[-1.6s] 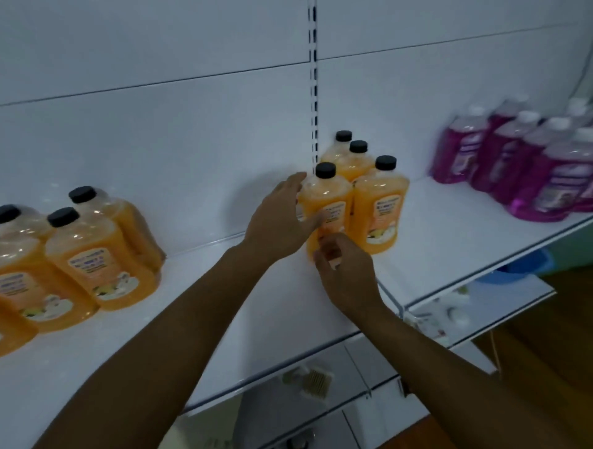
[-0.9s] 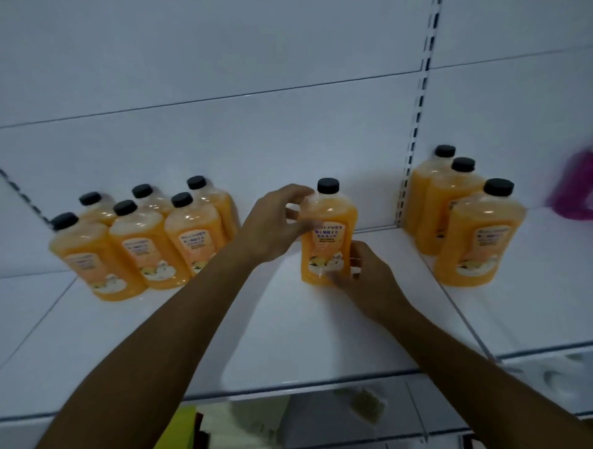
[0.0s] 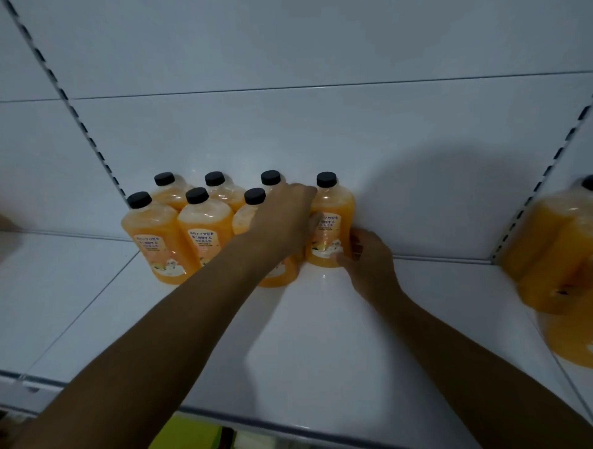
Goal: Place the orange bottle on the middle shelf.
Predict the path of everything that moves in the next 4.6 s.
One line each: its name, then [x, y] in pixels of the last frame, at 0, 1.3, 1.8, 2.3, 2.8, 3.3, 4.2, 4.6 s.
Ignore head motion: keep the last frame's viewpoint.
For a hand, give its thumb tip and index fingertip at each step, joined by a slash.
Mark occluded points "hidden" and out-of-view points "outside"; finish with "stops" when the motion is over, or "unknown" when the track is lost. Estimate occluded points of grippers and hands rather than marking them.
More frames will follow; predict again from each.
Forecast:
orange bottle with black cap: [328, 222] [334, 207] stops
orange bottle with black cap: [574, 329] outside [584, 291] [357, 244] [323, 245] [328, 244] [340, 250] [340, 250]
orange bottle with black cap: [561, 267] [561, 267] [561, 267] [561, 267] [561, 267] [561, 267] [591, 260] [553, 240]
left hand: [320, 207]/[313, 196] outside outside/[586, 227] [348, 224]/[339, 193] [309, 224]/[308, 208] [320, 237]/[307, 210] outside [548, 226]/[549, 194]
right hand: [332, 254]/[340, 235] outside [547, 322]/[574, 293] [343, 271]/[364, 253] [315, 267]/[335, 250] [323, 272]/[346, 249] [556, 289]/[586, 263] [504, 264]/[537, 239]

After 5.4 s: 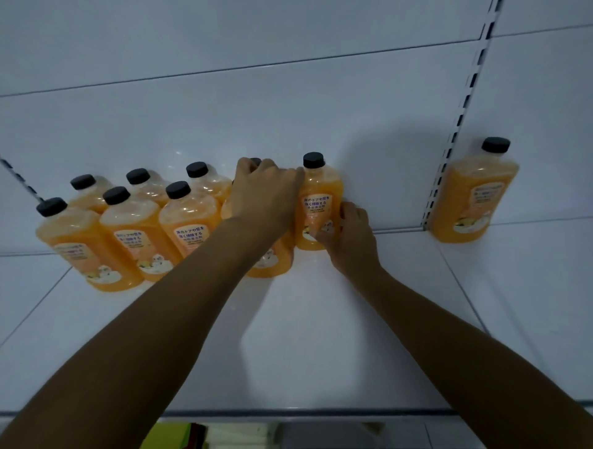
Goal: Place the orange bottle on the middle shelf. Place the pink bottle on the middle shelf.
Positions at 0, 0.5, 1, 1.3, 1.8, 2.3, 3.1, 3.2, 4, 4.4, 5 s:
orange bottle with black cap: [473, 193] [473, 193] [473, 193] [480, 195] [383, 203] [317, 225] [315, 225] [321, 232] stops
left hand: [287, 182]/[296, 170] [298, 182]/[295, 174] [458, 203]/[456, 154] [459, 208]/[462, 161] [377, 196]/[369, 167] [302, 208]/[291, 200] [312, 233]/[291, 184] [320, 234]/[292, 175] outside outside outside
right hand: [311, 228]/[333, 208] [327, 231]/[351, 211] [472, 217]/[506, 203] [456, 221]/[476, 200] [370, 228]/[391, 207] [310, 244]/[331, 227] [321, 252]/[346, 224] [349, 253]/[376, 222] outside outside outside

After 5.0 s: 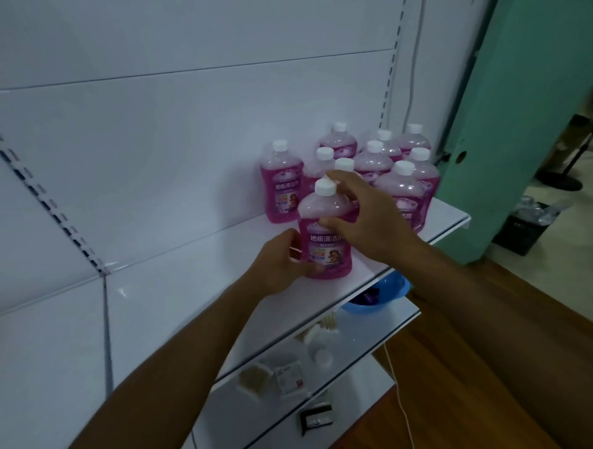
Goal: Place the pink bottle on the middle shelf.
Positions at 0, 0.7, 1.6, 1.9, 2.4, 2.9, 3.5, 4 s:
pink bottle with white cap: [325, 231] [121, 226] [137, 195] stops
pink bottle with white cap: [282, 183] [282, 183] [282, 183] [282, 184] [273, 190] [176, 236] [145, 242] [142, 245]
pink bottle with white cap: [318, 172] [318, 172] [318, 172] [318, 172] [318, 172] [318, 172] [318, 172] [318, 187]
left hand: [324, 267]/[310, 242] [158, 257]/[139, 245] [251, 227]/[233, 209] [274, 213]/[255, 197] [274, 212]/[263, 199] [184, 262]/[161, 247] [172, 269]/[159, 273] [303, 226]/[289, 206]
right hand: [319, 219]/[327, 171] [133, 221]/[122, 180] [254, 167]/[253, 137] [286, 162]/[284, 134] [269, 172]/[268, 145] [158, 221]/[153, 190] [145, 230]/[145, 188] [310, 165]/[320, 143]

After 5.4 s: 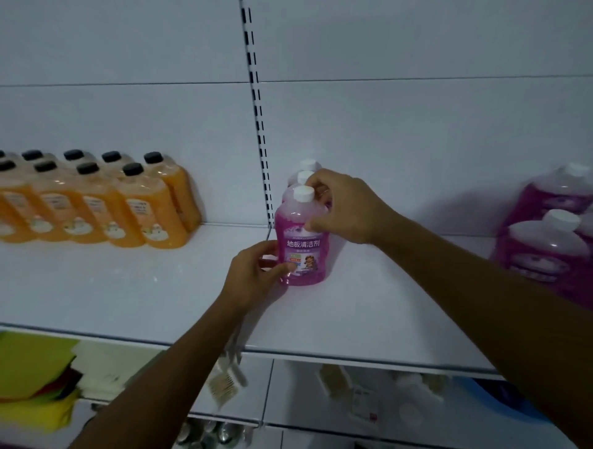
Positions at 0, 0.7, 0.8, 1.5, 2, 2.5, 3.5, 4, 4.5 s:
pink bottle with white cap: [302, 237] [368, 210] [369, 205] [361, 198] [367, 176] stops
pink bottle with white cap: [542, 255] [542, 255] [542, 255] [542, 255] [542, 255] [529, 260] [362, 221] [357, 219] [357, 219]
left hand: [295, 261]/[289, 243] [360, 240]/[356, 224] [369, 234]/[361, 214] [374, 239]/[357, 213] [455, 277]/[441, 246] [491, 290]/[484, 267] [361, 253]/[347, 229] [418, 267]/[409, 242] [577, 333]/[568, 294]
right hand: [304, 226]/[305, 190] [368, 199]/[371, 172] [370, 195]/[374, 169] [357, 193]/[364, 163] [447, 195]/[459, 172] [504, 253]/[507, 200] [347, 213]/[355, 184] [409, 201]/[426, 161] outside

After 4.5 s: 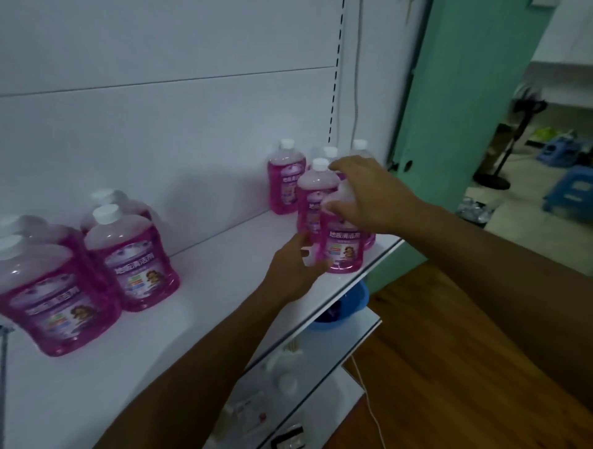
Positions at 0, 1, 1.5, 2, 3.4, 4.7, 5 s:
pink bottle with white cap: [343, 231] [216, 208] [195, 209] [196, 210] [161, 191] stops
pink bottle with white cap: [316, 196] [316, 196] [316, 196] [316, 196] [321, 198] [196, 228] [197, 223]
left hand: [332, 258]/[319, 234] [223, 241]/[212, 225] [201, 229]/[183, 216] [211, 239]/[185, 218] [317, 228]/[304, 210] [210, 262]/[200, 263] [239, 245]/[229, 250]
right hand: [323, 204]/[329, 166] [213, 204]/[207, 175] [187, 207]/[180, 181] [183, 203]/[183, 182] [311, 184]/[315, 161] [177, 216]/[163, 184] [184, 210]/[178, 168]

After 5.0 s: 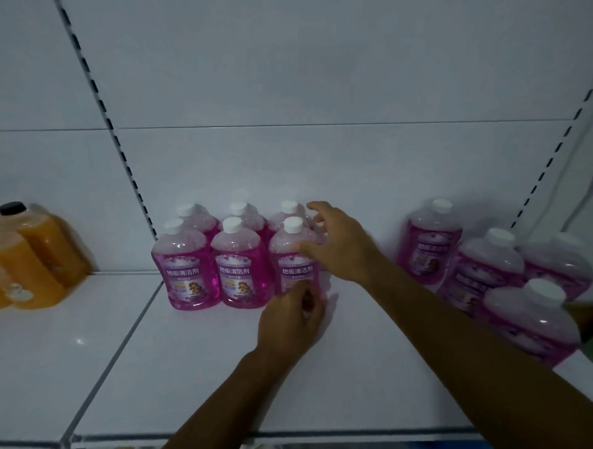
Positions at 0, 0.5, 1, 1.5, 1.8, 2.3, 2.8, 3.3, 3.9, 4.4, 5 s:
pink bottle with white cap: [528, 326] [528, 326] [528, 344] [441, 306] [375, 287] [361, 252] [353, 239] [369, 237] stops
pink bottle with white cap: [429, 243] [429, 243] [429, 243] [429, 243] [429, 243] [429, 243] [429, 243] [429, 243] [417, 248] [363, 261] [348, 261]
left hand: [327, 298]/[319, 296] [461, 343]/[451, 307] [493, 373]/[483, 327] [422, 319]/[413, 292] [369, 306]/[350, 279] [357, 286]/[344, 256] [359, 285]/[349, 259] [430, 284]/[413, 257] [421, 285]/[413, 253] [364, 287]/[349, 255] [365, 319]/[351, 286]
right hand: [289, 243]/[304, 203] [450, 244]/[462, 224] [510, 332]/[531, 293] [425, 294]/[441, 251] [365, 275]/[372, 238] [349, 246]/[353, 215] [339, 237]/[352, 212] [437, 218]/[452, 191] [411, 222]/[419, 212] [362, 230]/[370, 224] [345, 232]/[358, 224]

